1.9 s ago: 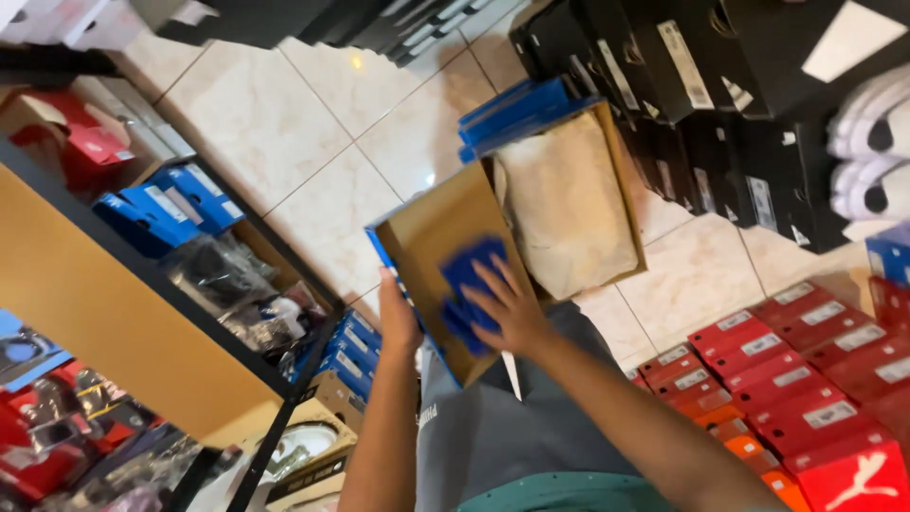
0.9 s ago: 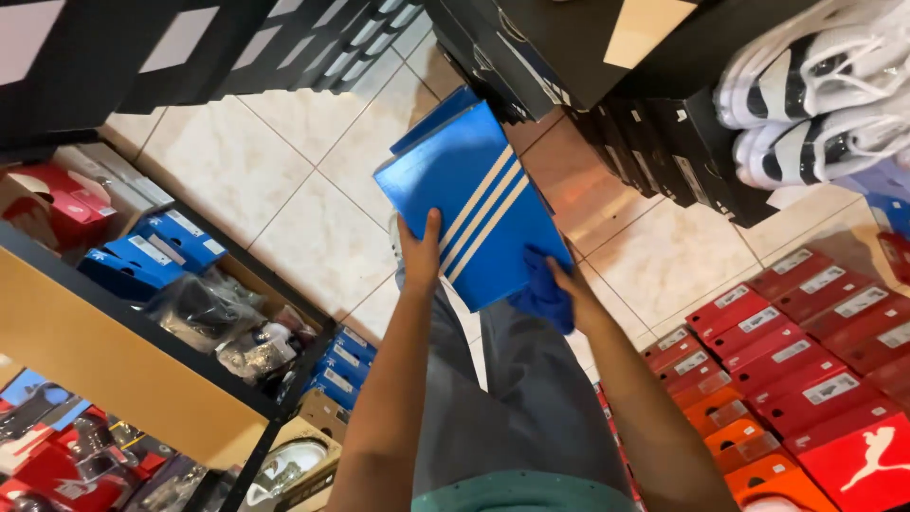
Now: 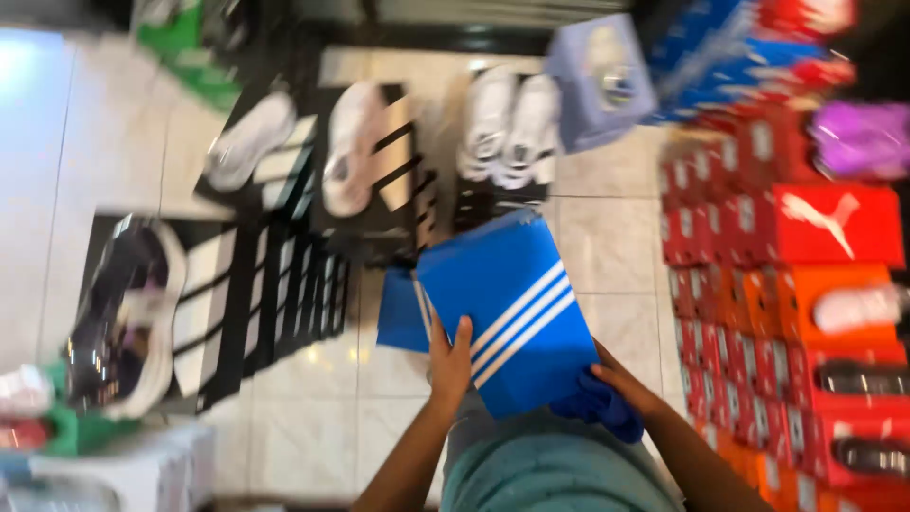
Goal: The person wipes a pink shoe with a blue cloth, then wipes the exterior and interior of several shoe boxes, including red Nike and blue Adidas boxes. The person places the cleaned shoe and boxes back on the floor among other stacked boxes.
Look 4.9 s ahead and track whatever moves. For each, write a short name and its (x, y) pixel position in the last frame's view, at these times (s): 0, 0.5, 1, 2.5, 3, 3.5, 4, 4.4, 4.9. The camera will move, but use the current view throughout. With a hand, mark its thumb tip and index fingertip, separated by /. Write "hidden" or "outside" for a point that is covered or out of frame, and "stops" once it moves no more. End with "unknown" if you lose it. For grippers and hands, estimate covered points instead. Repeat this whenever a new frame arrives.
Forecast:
blue cleaning cloth: (600, 404) (729, 446) (809, 368) (889, 152) (718, 209) (683, 103) (665, 67) (671, 66) (644, 119)
blue Adidas shoe box: (508, 313) (646, 310) (737, 251) (800, 87) (674, 148) (659, 90) (656, 55) (663, 54) (621, 86)
left hand: (465, 326)/(442, 303) (676, 298)/(641, 265) (779, 266)/(731, 222) (902, 33)/(814, 42) (725, 84)/(687, 96) (668, 72)/(643, 73) (644, 56)/(632, 47) (658, 74)/(660, 73) (623, 128)/(621, 134)
right hand: (592, 374)/(577, 342) (741, 409)/(717, 371) (825, 327)/(786, 333) (892, 108)/(867, 122) (725, 186)/(712, 191) (685, 98)/(682, 92) (672, 79)/(667, 75) (663, 70)/(659, 68) (647, 103)/(640, 106)

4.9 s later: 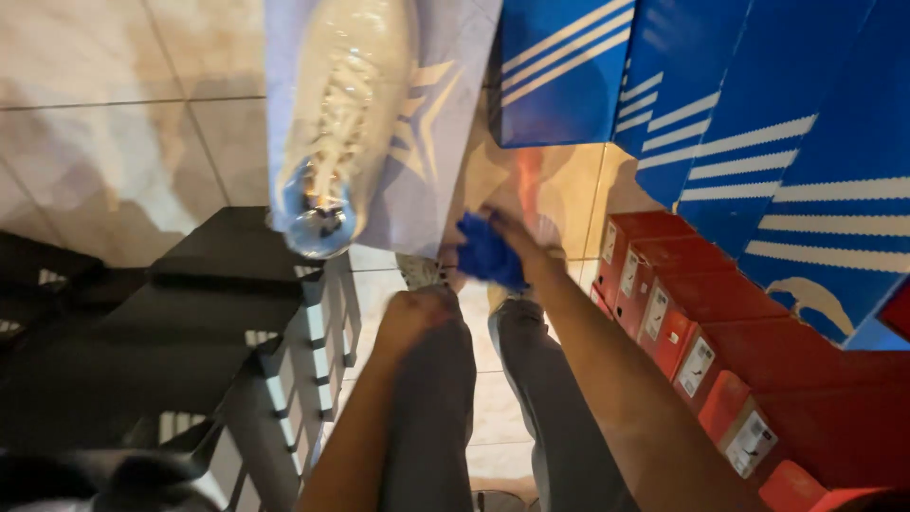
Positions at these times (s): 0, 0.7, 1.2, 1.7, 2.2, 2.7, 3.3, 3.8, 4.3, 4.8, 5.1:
blue cleaning cloth: (489, 252) (468, 213) (481, 220) outside outside outside outside outside outside outside outside
lavender Nike shoe box: (381, 121) (353, 150) (330, 151) (253, 148) (253, 148) (253, 148) (253, 148) hidden hidden hidden hidden
left hand: (437, 300)/(439, 305) (359, 275)/(374, 264) (368, 269)/(383, 263) outside outside outside outside outside outside outside outside
right hand: (492, 222)/(485, 205) (438, 164)/(449, 146) (473, 172)/(471, 171) outside/(365, 502) outside outside outside outside outside outside outside

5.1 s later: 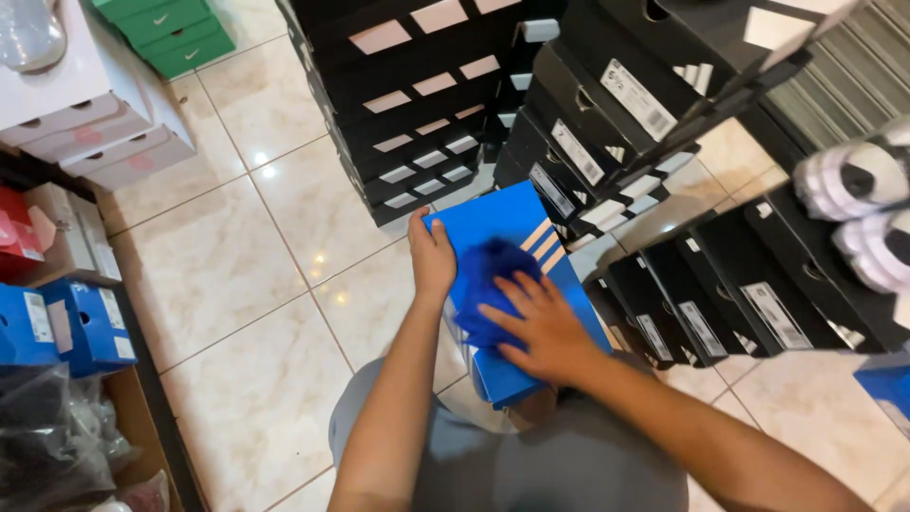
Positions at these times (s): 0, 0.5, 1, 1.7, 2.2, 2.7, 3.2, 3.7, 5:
blue cleaning cloth: (492, 289) (538, 306) (523, 332) (575, 276) (567, 375) (520, 464) (556, 360) (445, 276) (480, 402)
blue Adidas shoe box: (512, 284) (510, 289) (518, 278) (522, 292) (519, 284) (527, 293) (548, 298) (525, 305) (532, 328)
left hand: (436, 224)/(427, 209) (439, 223)/(428, 206) (437, 222)/(424, 204) (444, 227)/(444, 221) (440, 222)/(441, 215) (454, 230)/(448, 219) (579, 399)/(559, 307) (453, 267)/(441, 255) (470, 388)/(472, 369)
right hand: (502, 329)/(479, 296) (531, 349)/(515, 309) (519, 393)/(507, 342) (574, 282)/(572, 268) (563, 360)/(566, 353) (554, 448)/(531, 447) (590, 351)/(538, 336) (547, 325)/(593, 271) (614, 435)/(595, 340)

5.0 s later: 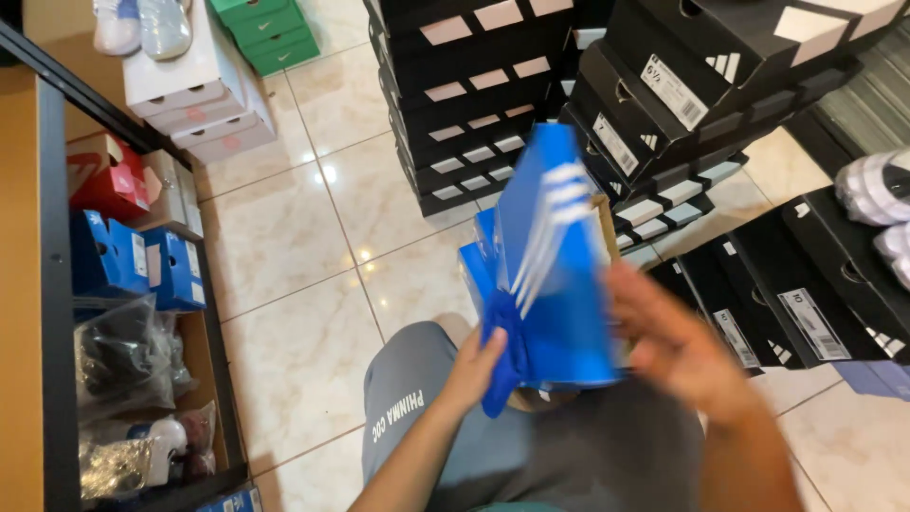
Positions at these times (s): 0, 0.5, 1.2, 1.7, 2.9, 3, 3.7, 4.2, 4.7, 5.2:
blue cleaning cloth: (502, 348) (412, 419) (459, 300) (461, 245) (451, 230) (422, 260) (452, 242) (469, 230) (779, 453) (625, 390)
blue Adidas shoe box: (557, 263) (504, 310) (520, 300) (530, 301) (516, 298) (520, 293) (516, 279) (512, 286) (588, 280) (591, 291)
left hand: (494, 332)/(498, 320) (381, 448)/(383, 346) (412, 305)/(395, 271) (415, 315)/(398, 279) (406, 316)/(390, 279) (403, 313)/(387, 277) (401, 314)/(388, 279) (396, 313)/(387, 279) (496, 242)/(482, 191) (547, 236)/(511, 230)
right hand: (623, 361)/(614, 277) (419, 503)/(404, 384) (460, 382)/(437, 331) (459, 293)/(454, 246) (458, 269)/(450, 218) (430, 306)/(425, 249) (471, 283)/(448, 250) (491, 269)/(470, 235) (825, 455)/(738, 389) (645, 348)/(604, 351)

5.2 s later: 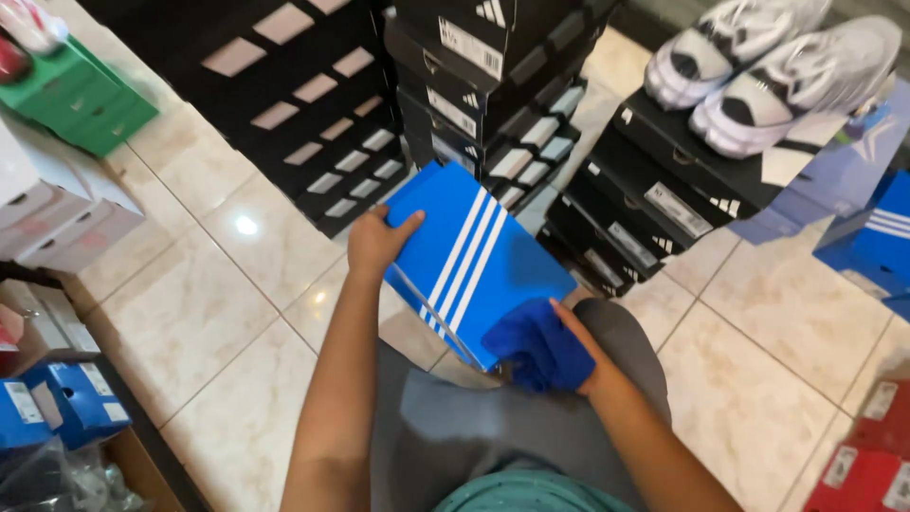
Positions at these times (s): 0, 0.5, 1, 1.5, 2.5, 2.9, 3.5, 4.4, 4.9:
blue cleaning cloth: (540, 347) (702, 503) outside outside (882, 406) outside outside outside outside
blue Adidas shoe box: (476, 263) (558, 379) outside outside outside outside outside (909, 250) (909, 250)
left hand: (423, 218)/(392, 220) (308, 269)/(335, 223) unknown
right hand: (546, 302)/(516, 313) (704, 442)/(683, 450) outside outside outside/(896, 393) outside outside outside outside

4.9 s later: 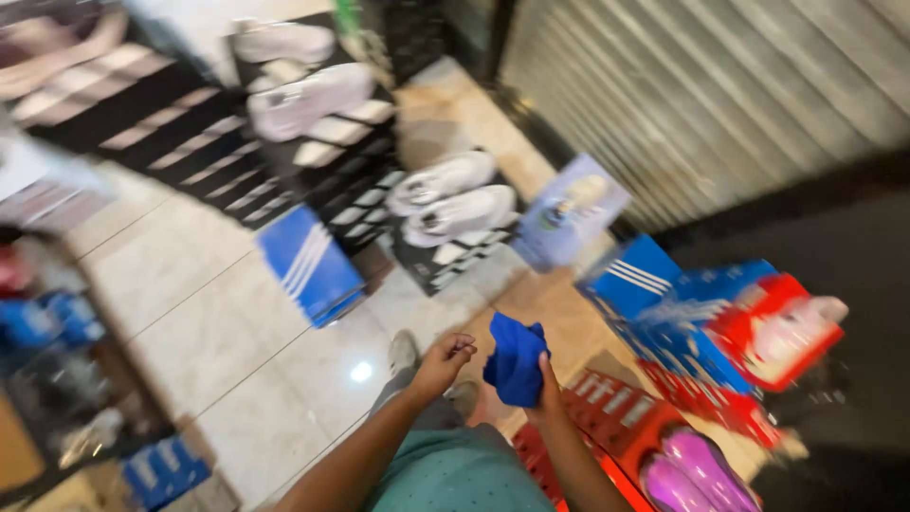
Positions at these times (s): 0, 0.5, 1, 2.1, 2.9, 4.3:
blue cleaning cloth: (516, 360) (406, 343) (331, 270) (282, 226) (297, 220) (355, 265)
left hand: (470, 350)/(474, 340) (329, 385)/(336, 372) (286, 294)/(277, 296) (296, 270)/(285, 266) (289, 269)/(281, 267) (280, 271)/(285, 275)
right hand: (546, 348)/(527, 341) (414, 336)/(413, 325) (330, 282)/(339, 261) (278, 239)/(284, 229) (275, 224)/(303, 215) (348, 265)/(354, 252)

